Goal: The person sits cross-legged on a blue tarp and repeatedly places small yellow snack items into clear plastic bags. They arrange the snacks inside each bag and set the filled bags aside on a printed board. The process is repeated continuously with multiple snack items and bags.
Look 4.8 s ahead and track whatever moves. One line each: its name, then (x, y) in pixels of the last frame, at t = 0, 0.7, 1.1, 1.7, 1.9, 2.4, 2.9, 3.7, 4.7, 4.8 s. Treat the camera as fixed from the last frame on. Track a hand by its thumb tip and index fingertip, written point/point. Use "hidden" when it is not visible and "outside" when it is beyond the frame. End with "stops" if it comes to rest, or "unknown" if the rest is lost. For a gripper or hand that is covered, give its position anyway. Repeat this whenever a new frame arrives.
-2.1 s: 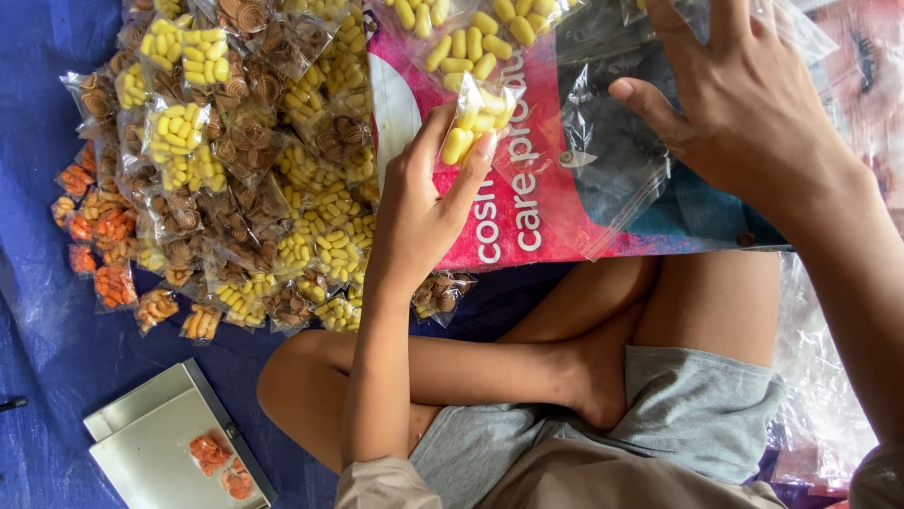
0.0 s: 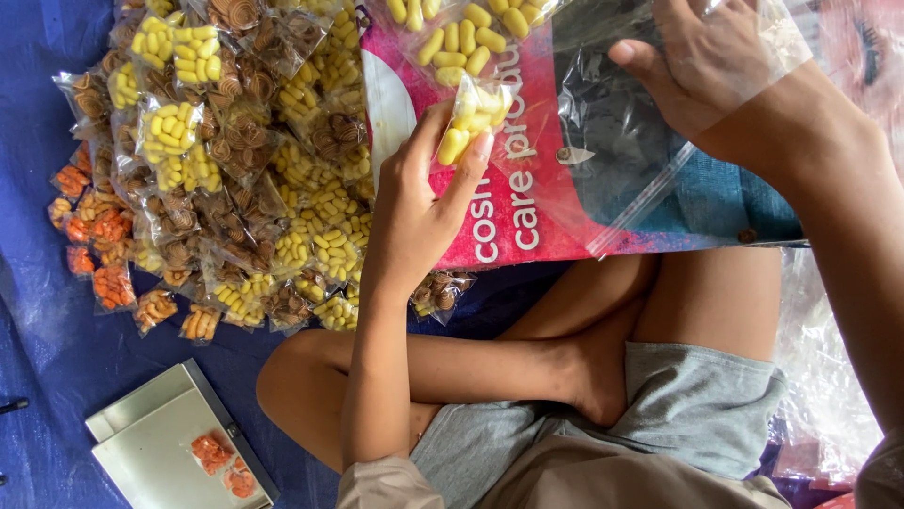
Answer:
large clear plastic bag: (650, 92) (642, 99) (642, 99) (655, 104) (652, 103) (646, 97) (638, 88) (629, 91) (617, 115) (617, 115)
small packet of yellow snacks: (472, 122) (503, 152) (652, 264) (721, 186) (725, 179) (687, 201) (566, 112) (516, 107) (499, 104) (499, 104)
left hand: (488, 144)/(484, 104) (508, 184)/(496, 142) (634, 364)/(641, 236) (624, 231)/(577, 175) (576, 190)/(571, 201) (580, 184)/(575, 184) (591, 189)/(581, 186) (586, 188)/(576, 185) (347, 161)/(366, 138) (222, 128)/(218, 101)
right hand: (618, 49)/(666, 21) (703, 266)/(684, 186) (675, 279)/(693, 206) (739, 195)/(753, 196) (739, 190)/(757, 190) (706, 222)/(690, 226) (622, 189)/(583, 139) (593, 211)/(543, 103) (645, 302)/(607, 133) (688, 328)/(652, 154)

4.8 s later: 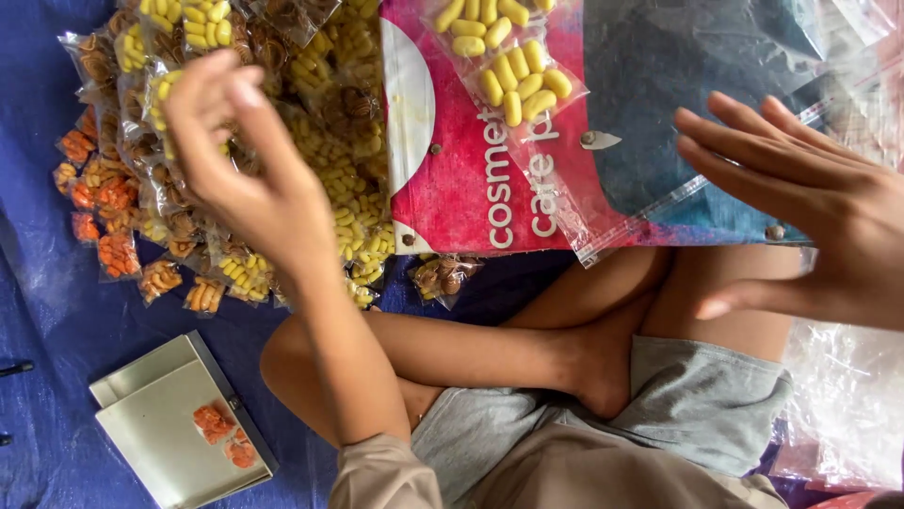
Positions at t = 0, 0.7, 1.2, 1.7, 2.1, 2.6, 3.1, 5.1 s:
small packet of yellow snacks: hidden hidden hidden hidden (277, 154) hidden hidden (458, 143)
left hand: (236, 90)/(232, 61) (363, 174)/(283, 110) (355, 165)/(294, 128) (339, 175)/(308, 132) (315, 157)/(284, 140) (362, 191)/(317, 149) (370, 191)/(335, 150) (524, 193)/(508, 110)
right hand: (706, 322)/(684, 139) (854, 248)/(775, 138) (819, 239)/(762, 148) (810, 235)/(760, 147) (837, 272)/(761, 166) (849, 263)/(770, 164) (830, 265)/(762, 173) (840, 181)/(863, 147)

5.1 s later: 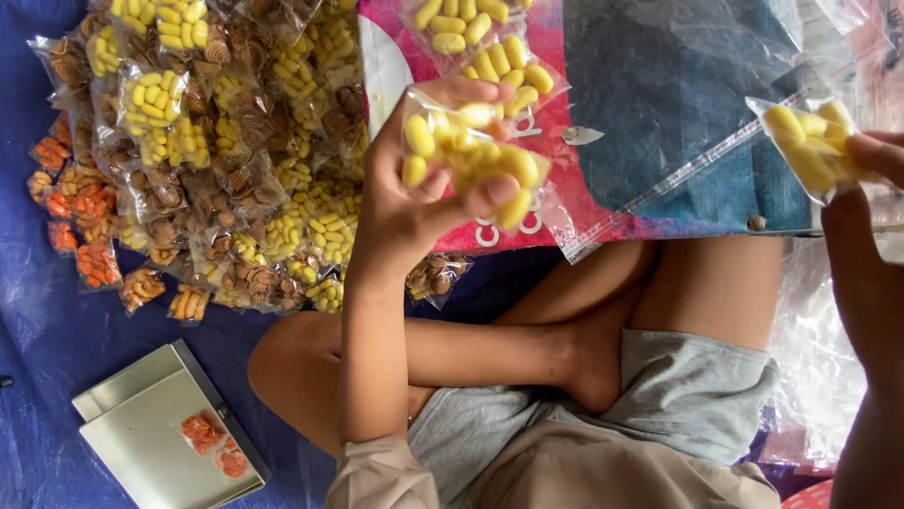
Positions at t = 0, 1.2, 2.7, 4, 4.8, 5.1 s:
small packet of yellow snacks: (815, 146) (577, 40) (583, 30) stops
small packet of yellow snacks: (497, 177) (486, 147) (815, 104) (677, 10) (662, 6) (662, 6)
small packet of yellow snacks: (441, 141) (434, 125) (434, 126) (451, 125) (441, 112) (554, 180)
left hand: (509, 191)/(491, 107) (496, 147)/(468, 93) (483, 120)/(467, 79) (500, 125)/(488, 87) (469, 123)/(441, 53) (548, 211)/(537, 164)
right hand: (822, 172)/(843, 138) (647, 88)/(591, 33) (825, 135)/(856, 101) (742, 63)/outside (723, 97)/(703, 2) (727, 253)/(741, 152)

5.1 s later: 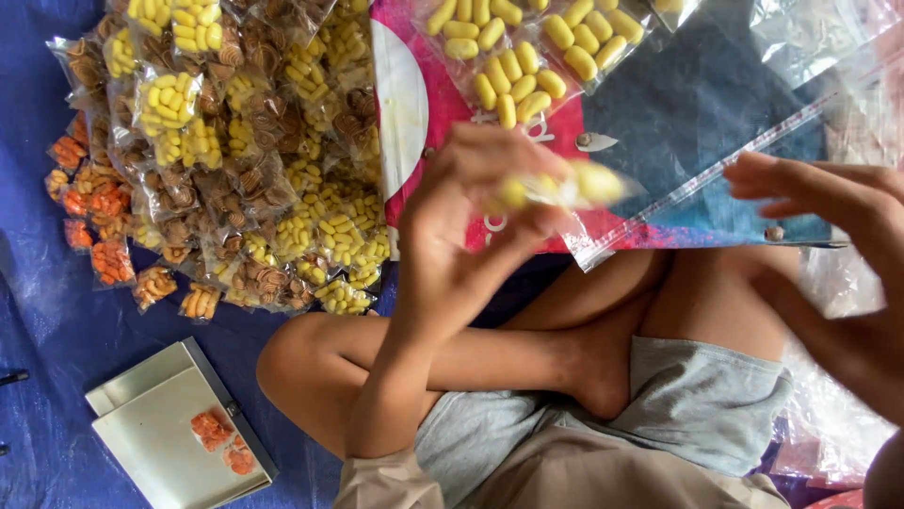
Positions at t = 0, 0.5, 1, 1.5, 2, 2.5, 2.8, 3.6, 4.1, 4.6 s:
large clear plastic bag: (650, 92) (650, 92) (658, 94) (658, 85) (656, 82) (658, 86) (660, 82) (668, 81) stops
small packet of yellow snacks: (562, 188) (783, 217) (742, 162) (654, 124) (607, 140) (617, 130) (632, 110) (639, 92) (640, 102) (645, 67)
left hand: (556, 220)/(545, 172) (610, 221)/(571, 139) (599, 182)/(591, 172) stops
right hand: (738, 263)/(754, 160) (764, 235)/(816, 184) (771, 177)/(755, 157) (676, 184)/(675, 155) (645, 245)/(608, 181) (647, 234)/(618, 181) (648, 234)/(612, 156) (646, 225)/(632, 152) (636, 229)/(655, 165) (635, 225)/(629, 127)

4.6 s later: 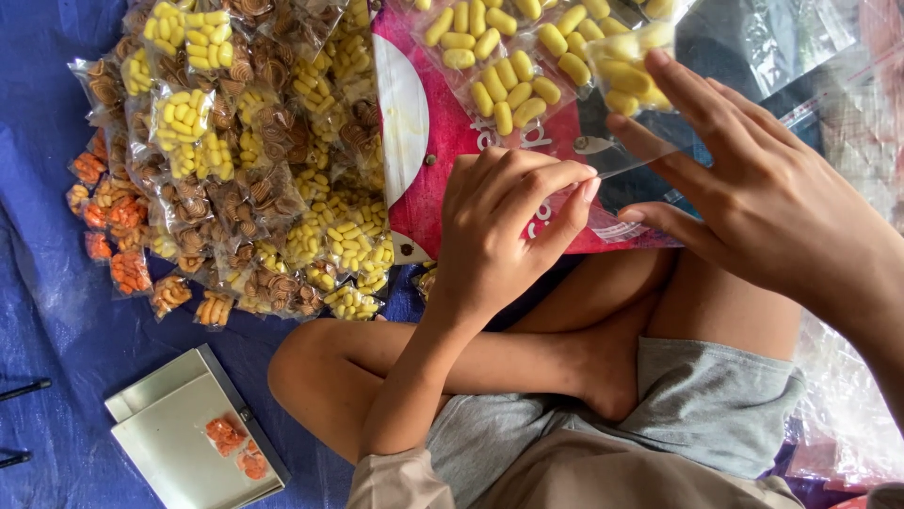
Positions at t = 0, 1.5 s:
small packet of yellow snacks: (634, 69) (545, 43)
right hand: (631, 223)/(621, 128) (519, 129)/(513, 25)

